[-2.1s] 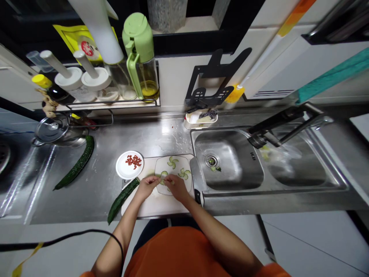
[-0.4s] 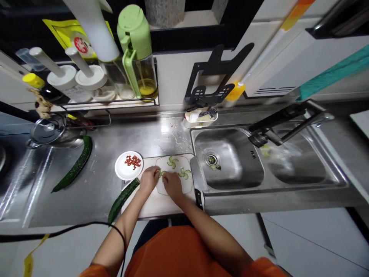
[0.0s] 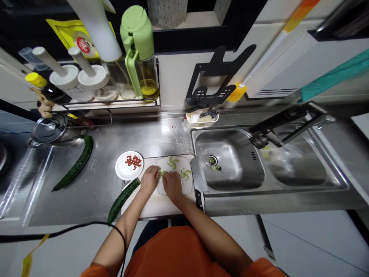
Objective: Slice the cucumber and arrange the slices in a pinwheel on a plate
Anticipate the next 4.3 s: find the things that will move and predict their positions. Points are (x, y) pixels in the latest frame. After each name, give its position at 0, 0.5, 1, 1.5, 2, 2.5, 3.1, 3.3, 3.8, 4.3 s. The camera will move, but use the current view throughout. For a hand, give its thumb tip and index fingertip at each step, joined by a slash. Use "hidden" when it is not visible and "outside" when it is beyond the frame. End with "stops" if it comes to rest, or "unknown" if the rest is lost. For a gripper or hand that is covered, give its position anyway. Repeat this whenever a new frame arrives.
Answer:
red goji berry: hidden hidden hidden hidden hidden hidden hidden hidden (146, 171) (161, 175)
left hand: (158, 173)/(161, 169) (155, 172)/(158, 171) (137, 166)/(139, 164) (137, 164)/(140, 165) (137, 164)/(139, 165) (137, 171)/(138, 171) (138, 169)/(138, 169) (137, 169)/(137, 169) (145, 172)/(145, 169) (161, 178)/(160, 176)
right hand: (165, 178)/(164, 179) (166, 178)/(165, 180) (170, 183)/(167, 184) (170, 184)/(167, 185) (170, 184)/(166, 184) (168, 185)/(165, 185) (169, 186)/(166, 186) (169, 186)/(166, 186) (168, 182)/(165, 182) (165, 175)/(163, 178)

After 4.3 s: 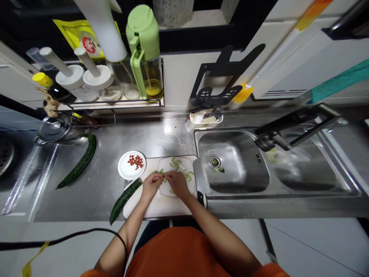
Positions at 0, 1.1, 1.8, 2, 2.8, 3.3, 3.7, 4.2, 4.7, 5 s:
red goji berry: hidden hidden hidden hidden hidden (146, 167) (172, 164) (177, 164) stops
left hand: (163, 179)/(162, 177) (162, 178)/(163, 178) (160, 178)/(161, 177) (150, 176)/(151, 175) (135, 172)/(136, 172) (144, 169)/(145, 170) (171, 166)/(173, 166) (175, 164)/(176, 165) stops
right hand: (168, 176)/(165, 179) (166, 174)/(165, 177) (168, 174)/(166, 176) (171, 175)/(168, 177) (171, 180)/(168, 181) (174, 179)/(171, 179) (180, 174)/(177, 172) (181, 169)/(178, 164) stops

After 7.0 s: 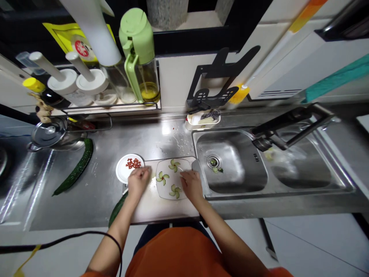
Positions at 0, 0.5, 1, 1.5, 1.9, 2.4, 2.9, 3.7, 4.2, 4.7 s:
red goji berry: (149, 168) (185, 178) stops
left hand: (147, 171)/(148, 170) (184, 180)/(184, 182) (188, 180)/(185, 183) (188, 180)/(185, 182) (187, 181)/(186, 182) (173, 180)/(174, 179) (137, 174)/(137, 172) (139, 170)/(141, 171) stops
right hand: (183, 177)/(180, 174) (196, 182)/(192, 178) (193, 182)/(189, 177) (192, 181)/(188, 176) (192, 180)/(188, 176) (192, 181)/(188, 177) (182, 183)/(178, 181) (179, 185)/(175, 182) stops

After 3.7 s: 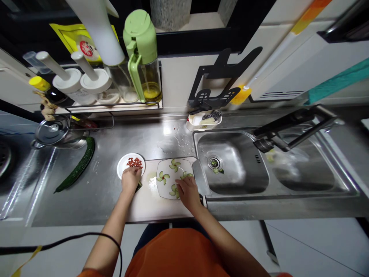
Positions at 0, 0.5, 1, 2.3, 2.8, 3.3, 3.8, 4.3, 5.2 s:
red goji berry: hidden hidden (138, 168) (176, 192) stops
left hand: (140, 169)/(141, 170) (140, 170)/(140, 172) (140, 170)/(140, 172) (173, 192)/(174, 194) (173, 193)/(174, 195) (173, 192)/(174, 194) (173, 193)/(175, 190) (173, 192)/(177, 191) (171, 190)/(172, 192)
right hand: (180, 184)/(175, 182) (178, 184)/(174, 182) (179, 185)/(174, 182) (181, 196)/(176, 191) stops

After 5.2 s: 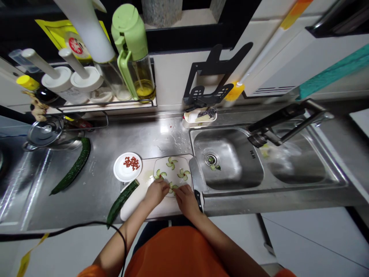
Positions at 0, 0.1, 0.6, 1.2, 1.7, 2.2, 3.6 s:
white square plate: (172, 176) (172, 176) (172, 176) (172, 176) (172, 177) (171, 176) (159, 176)
left hand: (168, 187)/(169, 189) (162, 183)/(163, 185) (130, 172)/(132, 169) (147, 184)/(146, 179) (159, 189)/(158, 186) (160, 189)/(156, 188) (143, 194)/(141, 190)
right hand: (178, 193)/(172, 190) (177, 193)/(172, 190) (177, 193)/(172, 191) (193, 185)/(190, 179) (190, 182)/(189, 176) (189, 179)/(188, 176) (176, 181)/(178, 170)

